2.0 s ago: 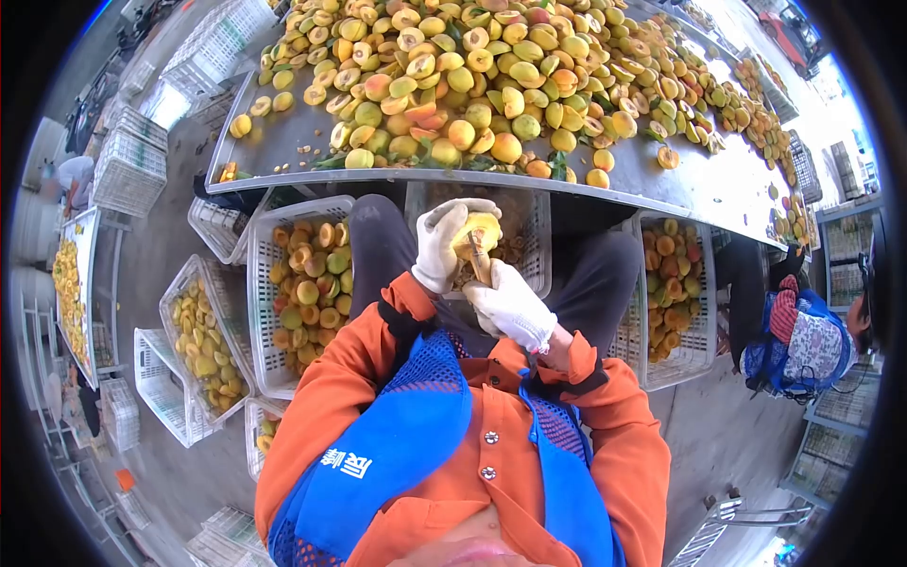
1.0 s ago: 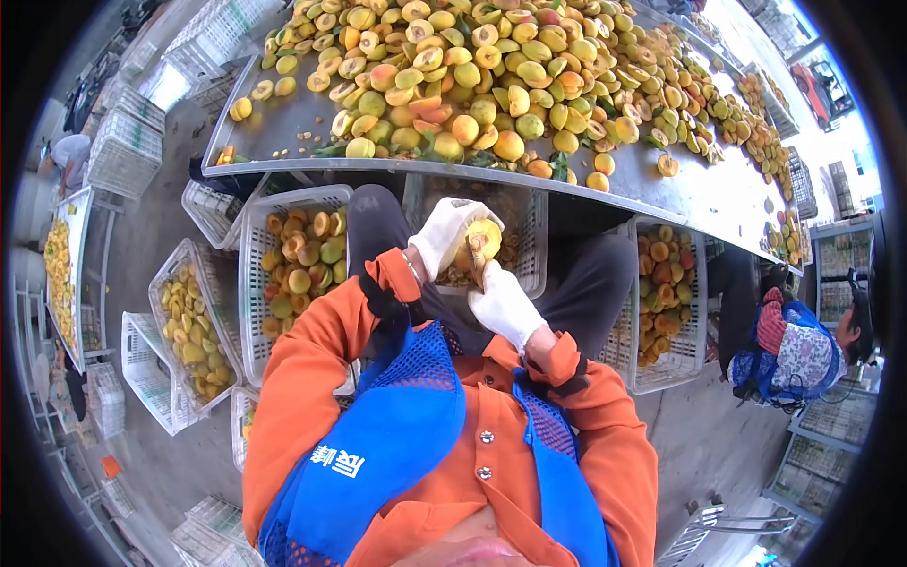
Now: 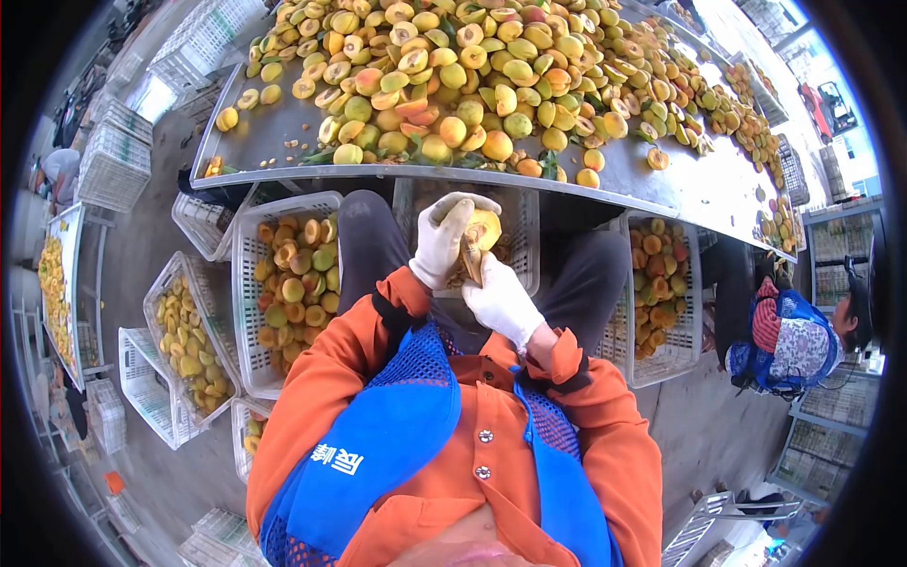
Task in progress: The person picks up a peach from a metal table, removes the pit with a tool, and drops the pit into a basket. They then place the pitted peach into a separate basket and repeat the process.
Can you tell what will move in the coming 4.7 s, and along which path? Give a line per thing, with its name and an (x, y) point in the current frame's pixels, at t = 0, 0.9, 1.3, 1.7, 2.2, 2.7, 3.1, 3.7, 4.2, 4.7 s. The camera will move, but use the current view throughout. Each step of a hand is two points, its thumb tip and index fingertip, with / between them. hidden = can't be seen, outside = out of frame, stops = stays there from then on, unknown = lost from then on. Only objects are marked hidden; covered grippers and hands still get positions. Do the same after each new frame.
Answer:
wooden-handled pitting tool: (472, 262) (493, 258) (502, 245) (521, 256) (536, 229) (498, 232) (495, 243) (479, 252) (473, 257) (479, 262)
yellow peach half: (452, 130) (452, 130) (452, 130) (452, 130) (454, 120) (474, 212) (487, 224) (477, 228) (478, 229) (488, 232)
left hand: (470, 204)/(488, 209) (309, 255)/(293, 243) (483, 243)/(486, 234) (452, 227)/(450, 215) (461, 118)/(461, 114) (453, 183)/(482, 188) (467, 199)/(487, 203) (453, 198)/(481, 209) (455, 194)/(487, 212) (475, 201)/(496, 214)
right hand: (464, 279)/(469, 261) (510, 280)/(502, 244) (515, 263)/(506, 240) (529, 265)/(533, 257) (534, 251)/(543, 230) (498, 252)/(511, 250) (500, 270)/(510, 262) (471, 280)/(483, 258) (463, 286)/(462, 279) (472, 290)/(467, 283)

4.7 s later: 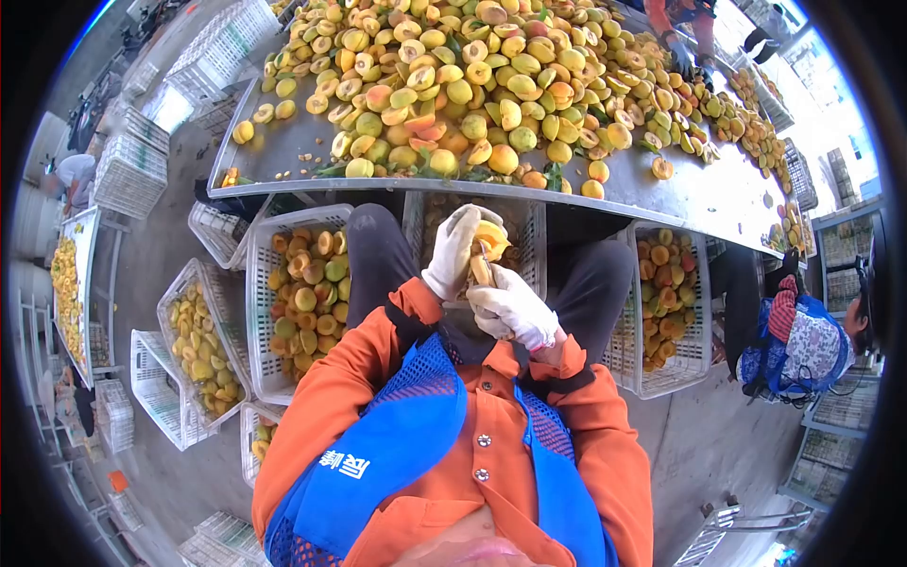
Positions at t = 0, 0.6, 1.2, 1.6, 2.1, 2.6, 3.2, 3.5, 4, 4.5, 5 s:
wooden-handled pitting tool: (480, 268) (507, 276) (486, 270) (457, 246) (464, 256) (459, 257) (460, 268) (455, 271) (460, 265) (462, 224) (459, 251)
yellow peach half: (489, 240) (384, 246) hidden hidden hidden hidden hidden hidden hidden hidden hidden
yellow peach half: (360, 169) (360, 169) (342, 144) (368, 173) (445, 240) (449, 237) (455, 248) (452, 246) (449, 248) (443, 240) (440, 245)
left hand: (476, 210)/(497, 223) (382, 234)/(384, 232) (371, 166)/(346, 148) (348, 155)/(374, 150) (418, 213)/(456, 221) (430, 211)/(462, 223) (448, 220)/(463, 236) (446, 227)/(463, 238) (431, 216)/(461, 225) (434, 198)/(459, 203) (420, 221)/(449, 228)
right hand: (473, 295)/(469, 288) (505, 292)/(511, 267) (488, 287)/(494, 266) (456, 267)/(467, 248) (470, 277)/(481, 268) (458, 283)/(470, 272) (460, 293)/(469, 277) (458, 294)/(468, 278) (456, 286)/(465, 273) (453, 247)/(459, 213) (456, 267)/(469, 248)

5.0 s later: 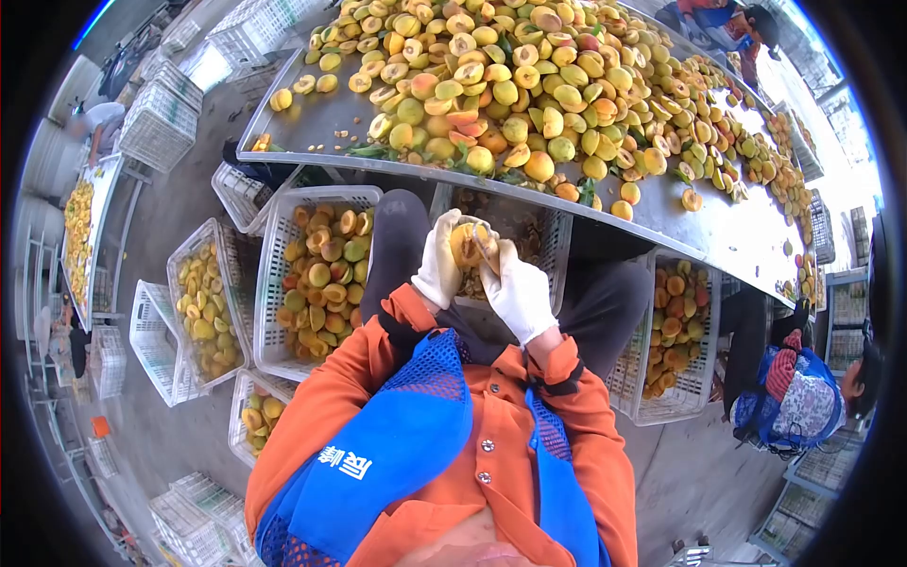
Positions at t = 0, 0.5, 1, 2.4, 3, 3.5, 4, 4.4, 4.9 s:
wooden-handled pitting tool: (488, 251) (487, 262) (484, 268) (491, 265) (507, 276) (515, 264) (521, 260) (527, 257) (553, 260)
yellow peach half: (469, 242) (478, 249) (472, 245) (491, 242) (474, 220) hidden hidden hidden hidden
left hand: (453, 215)/(481, 226) (465, 222)/(491, 236) (455, 202)/(487, 229) (480, 207)/(501, 230) (459, 189)/(480, 202) (444, 220)/(449, 220) (498, 249)/(514, 232) (521, 205)/(524, 199) (510, 159)/(515, 143)
right hand: (482, 266)/(497, 249) (494, 286)/(504, 266) (478, 288)/(479, 281) (483, 292)/(482, 295) (506, 294)/(515, 276) (517, 281)/(526, 267) (525, 280)/(532, 263) (532, 275)/(542, 262) (550, 280)/(558, 267)

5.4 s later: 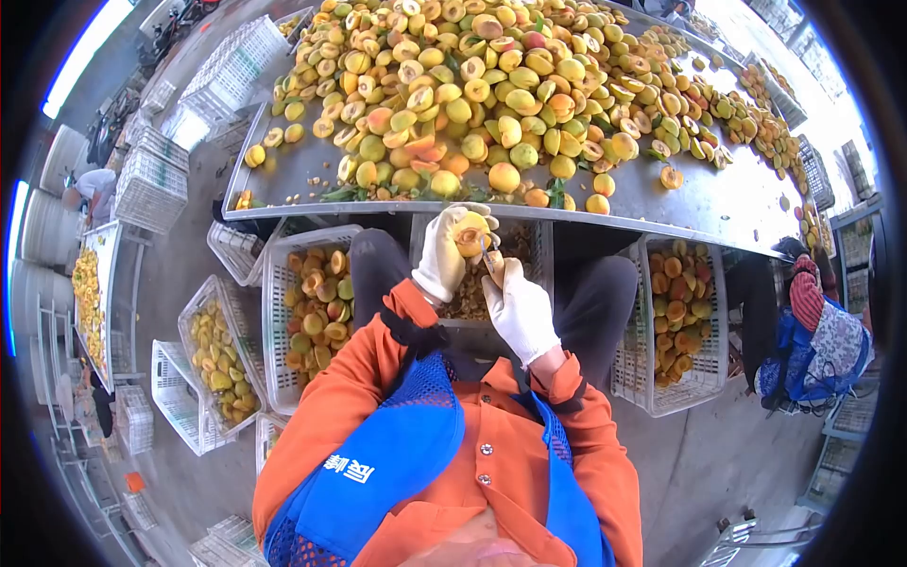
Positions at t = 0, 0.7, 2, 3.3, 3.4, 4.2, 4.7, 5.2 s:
wooden-handled pitting tool: (493, 264) (471, 285) (464, 290) (462, 296) (464, 296) (490, 285) (502, 282) (503, 287)
yellow peach half: (471, 234) (471, 261) (459, 267) (465, 267) (468, 268) hidden hidden hidden
left hand: (459, 210)/(483, 215) (459, 236)/(481, 242) (444, 241)/(469, 251) (452, 240)/(478, 251) (455, 240)/(479, 253) (323, 272)/(304, 257) (481, 268)/(490, 258) (393, 130)/(381, 136)
right hand: (488, 279)/(502, 274) (472, 307)/(484, 295) (456, 316)/(462, 317) (456, 323)/(459, 321) (457, 322)/(461, 320) (492, 306)/(500, 280) (513, 299)/(516, 283) (505, 302)/(511, 285)

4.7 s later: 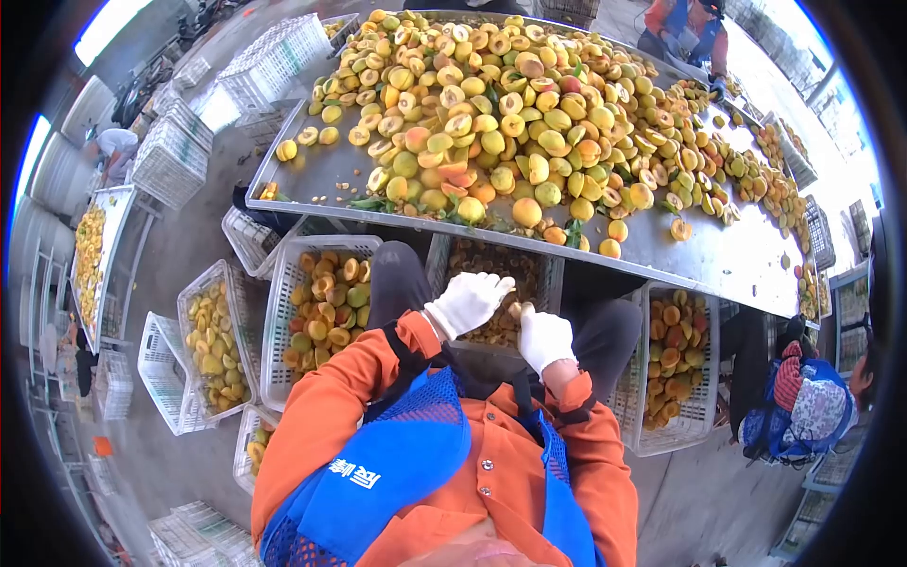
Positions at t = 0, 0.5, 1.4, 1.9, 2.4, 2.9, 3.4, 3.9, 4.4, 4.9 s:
wooden-handled pitting tool: (516, 309) (515, 315) (500, 287) (488, 304) (509, 292) (490, 312) (479, 320) (476, 314) (466, 316) (464, 316)
yellow peach half: hidden (418, 140) (483, 261) (486, 282) (494, 274) (473, 299) (469, 304) (462, 293) stops
left hand: (501, 293)/(510, 285) (429, 150)/(415, 154) (462, 228)/(493, 247) (461, 253)/(485, 266) (481, 258)/(498, 243) (450, 252)/(493, 281) (465, 261)/(488, 301) (448, 268)/(474, 270) (454, 264)/(473, 285) (460, 264)/(479, 290)
right hand: (525, 326)/(529, 312) (516, 329)/(523, 313) (494, 307)/(511, 305) (479, 330)/(493, 323) (493, 310)/(501, 300) (491, 327)/(506, 321) (485, 342)/(497, 334) (470, 334)/(478, 326) (460, 336)/(467, 330) (458, 340)/(459, 342)

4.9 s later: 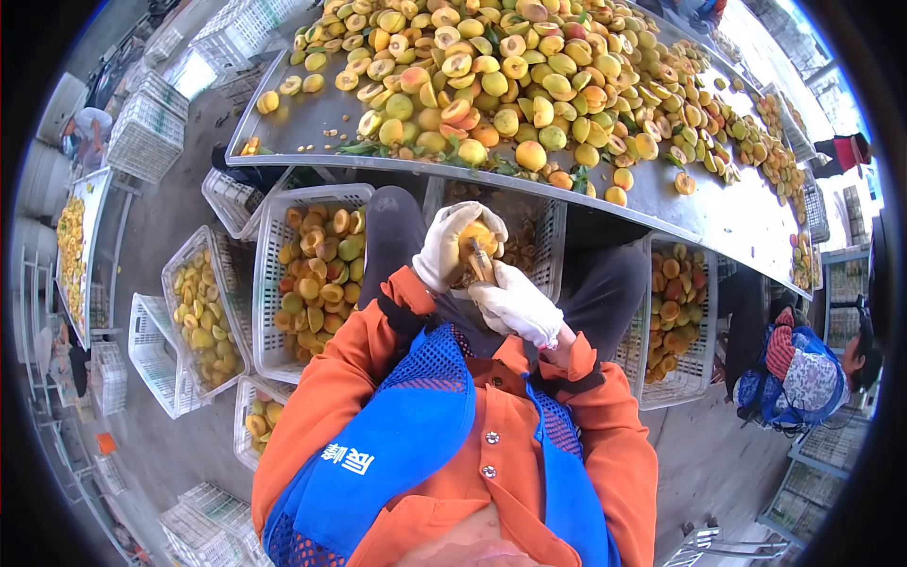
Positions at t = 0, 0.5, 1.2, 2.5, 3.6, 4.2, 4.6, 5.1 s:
wooden-handled pitting tool: (479, 264) (503, 255) (500, 260) (527, 262) (475, 218) (505, 239) (494, 246) (488, 242)
yellow peach half: hidden hidden hidden hidden (413, 158) (497, 215) (493, 227) (491, 224)
left hand: (476, 205)/(496, 234) (478, 205)/(486, 221) (419, 247)/(415, 216) (490, 222)/(488, 222) (396, 129)/(424, 141) (476, 184)/(500, 202) (491, 182)/(505, 214) (468, 184)/(499, 207)
right hand: (474, 290)/(474, 292) (511, 288)/(516, 259) (509, 285)/(504, 248) (527, 272)/(531, 265) (474, 240)/(478, 215) (511, 262)/(519, 254) (490, 270)/(499, 257) (479, 272)/(482, 272)

